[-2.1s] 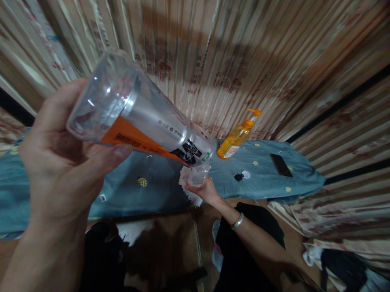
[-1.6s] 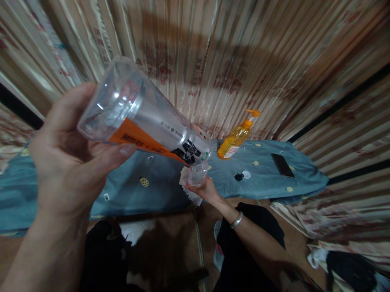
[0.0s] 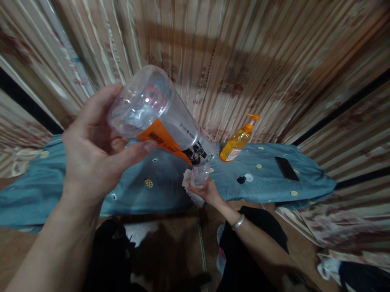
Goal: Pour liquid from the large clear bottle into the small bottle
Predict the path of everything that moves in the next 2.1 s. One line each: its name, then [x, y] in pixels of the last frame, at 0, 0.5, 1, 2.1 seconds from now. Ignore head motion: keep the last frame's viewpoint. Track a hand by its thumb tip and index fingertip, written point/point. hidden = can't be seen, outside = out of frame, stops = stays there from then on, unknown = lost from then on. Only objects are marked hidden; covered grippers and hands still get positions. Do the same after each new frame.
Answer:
large clear bottle with orange and silver label: [165, 122] [167, 122] [167, 122] [153, 168]
left hand: [157, 155]/[123, 87] [161, 161]/[126, 88] [162, 162]/[128, 85] [135, 187]/[110, 155]

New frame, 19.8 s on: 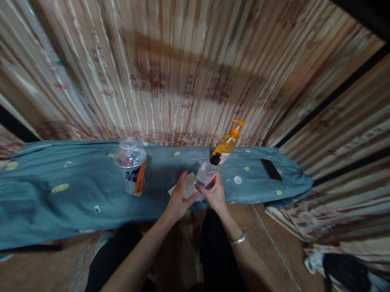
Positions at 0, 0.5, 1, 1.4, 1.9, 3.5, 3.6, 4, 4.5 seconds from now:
large clear bottle with orange and silver label: [133, 168] [133, 168] [133, 168] [133, 168] [133, 168] [142, 166] [142, 167] stops
small clear bottle with pink label: [206, 174] [228, 166] [228, 165] [224, 167] stops
black bottle cap: [215, 160] [238, 151] stops
white bottle cap: [238, 180] hidden hidden hidden hidden [116, 146] [116, 147] [118, 148] [123, 150]
left hand: [195, 189]/[191, 175] [195, 205]/[193, 194] [191, 203]/[189, 191] [176, 202]/[173, 190] [153, 213]/[150, 201] [142, 171]/[136, 164] [143, 172]/[137, 164] [145, 173]/[139, 164] [146, 174]/[139, 165]
right hand: [197, 184]/[207, 175] [220, 168]/[232, 165] [218, 167]/[232, 162] [229, 178]/[240, 171] [232, 181]/[234, 175] [143, 154]/[133, 151] [142, 155]/[134, 153] [141, 155]/[141, 152] [144, 158]/[144, 153]

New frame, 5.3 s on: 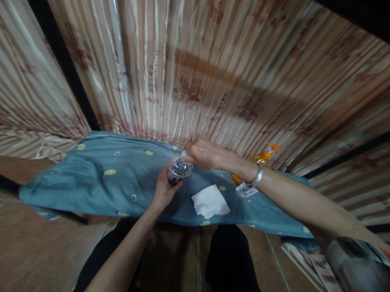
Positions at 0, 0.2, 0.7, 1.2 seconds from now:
large clear bottle with orange and silver label: [178, 170] [178, 169] [184, 175] [185, 176]
white tissue: [210, 201] [210, 201] [208, 194] [190, 213]
left hand: [179, 175]/[174, 165] [178, 175]/[173, 166] [185, 179]/[181, 171] [185, 179]/[181, 171]
right hand: [183, 158]/[184, 152] [197, 161]/[192, 148] [207, 201]/[203, 191] [194, 214]/[187, 208]

